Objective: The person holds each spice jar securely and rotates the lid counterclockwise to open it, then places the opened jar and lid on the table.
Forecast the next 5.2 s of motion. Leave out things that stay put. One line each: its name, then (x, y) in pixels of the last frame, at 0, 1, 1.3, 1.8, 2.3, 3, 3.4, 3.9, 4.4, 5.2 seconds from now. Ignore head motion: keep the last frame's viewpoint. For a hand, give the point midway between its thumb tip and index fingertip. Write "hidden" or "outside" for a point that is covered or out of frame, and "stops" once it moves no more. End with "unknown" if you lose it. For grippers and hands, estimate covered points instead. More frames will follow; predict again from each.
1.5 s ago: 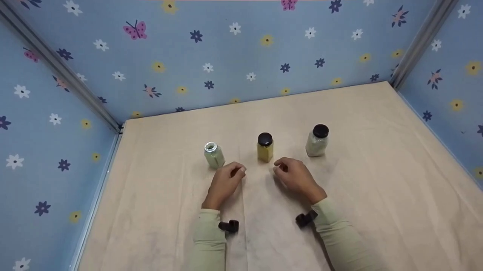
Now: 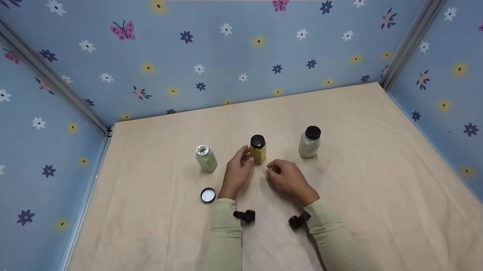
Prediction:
right hand: (262, 166) (263, 163) (265, 158) (266, 145) (263, 136) (254, 136) stops

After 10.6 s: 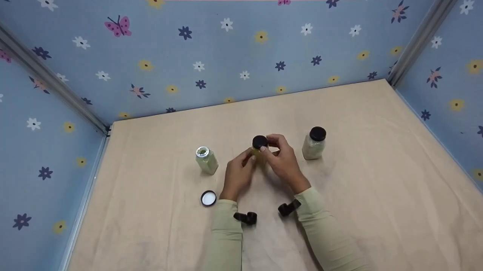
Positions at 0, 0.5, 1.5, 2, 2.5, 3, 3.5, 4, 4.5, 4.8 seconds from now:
black lid of the yellow spice jar: (260, 142) (260, 142) (260, 142) (260, 142) (260, 141) (260, 139) (265, 138) (272, 139) (274, 145) (273, 150)
right hand: (258, 139) (258, 140) (258, 139) (255, 140) (257, 138) (257, 136) (261, 135) (268, 136) (269, 143) (268, 147)

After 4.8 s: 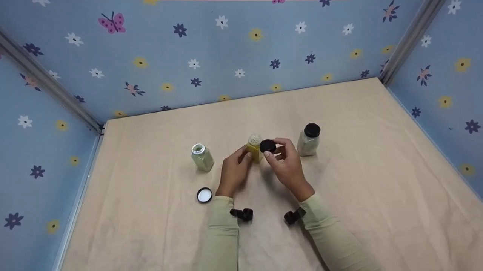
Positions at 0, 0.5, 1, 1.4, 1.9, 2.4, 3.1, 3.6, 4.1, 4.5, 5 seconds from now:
black lid of the yellow spice jar: (268, 146) (270, 152) (272, 154) (270, 155) (271, 155) (270, 159) (266, 161) (264, 163) (264, 164) (262, 166) (261, 173)
right hand: (263, 143) (265, 148) (267, 151) (265, 152) (266, 152) (263, 156) (259, 159) (256, 160) (257, 160) (256, 162) (253, 170)

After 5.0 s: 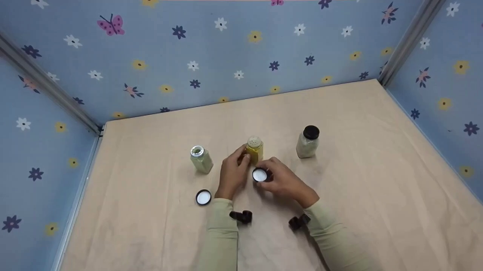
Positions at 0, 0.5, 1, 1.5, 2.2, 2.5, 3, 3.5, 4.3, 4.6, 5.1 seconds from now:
black lid of the yellow spice jar: (260, 175) (259, 178) (257, 181) stops
left hand: (243, 145) (243, 145) (243, 146) (243, 147) (242, 150) (242, 155) (246, 158) (250, 159) (255, 159) stops
right hand: (252, 172) (250, 176) (249, 179) (250, 181) (254, 175) (261, 172) (275, 170) (286, 167) (304, 159) (307, 156) (308, 148)

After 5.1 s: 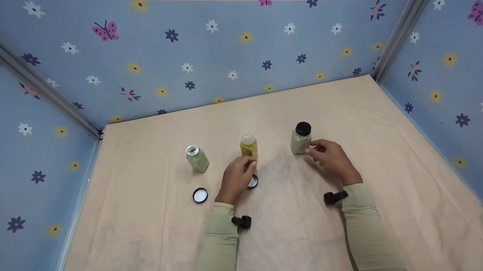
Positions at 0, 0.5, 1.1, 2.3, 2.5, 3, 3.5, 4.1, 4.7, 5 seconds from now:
left hand: (251, 158) (252, 159) (265, 156) (279, 145) (279, 142) (282, 136) (288, 132) (295, 124) stops

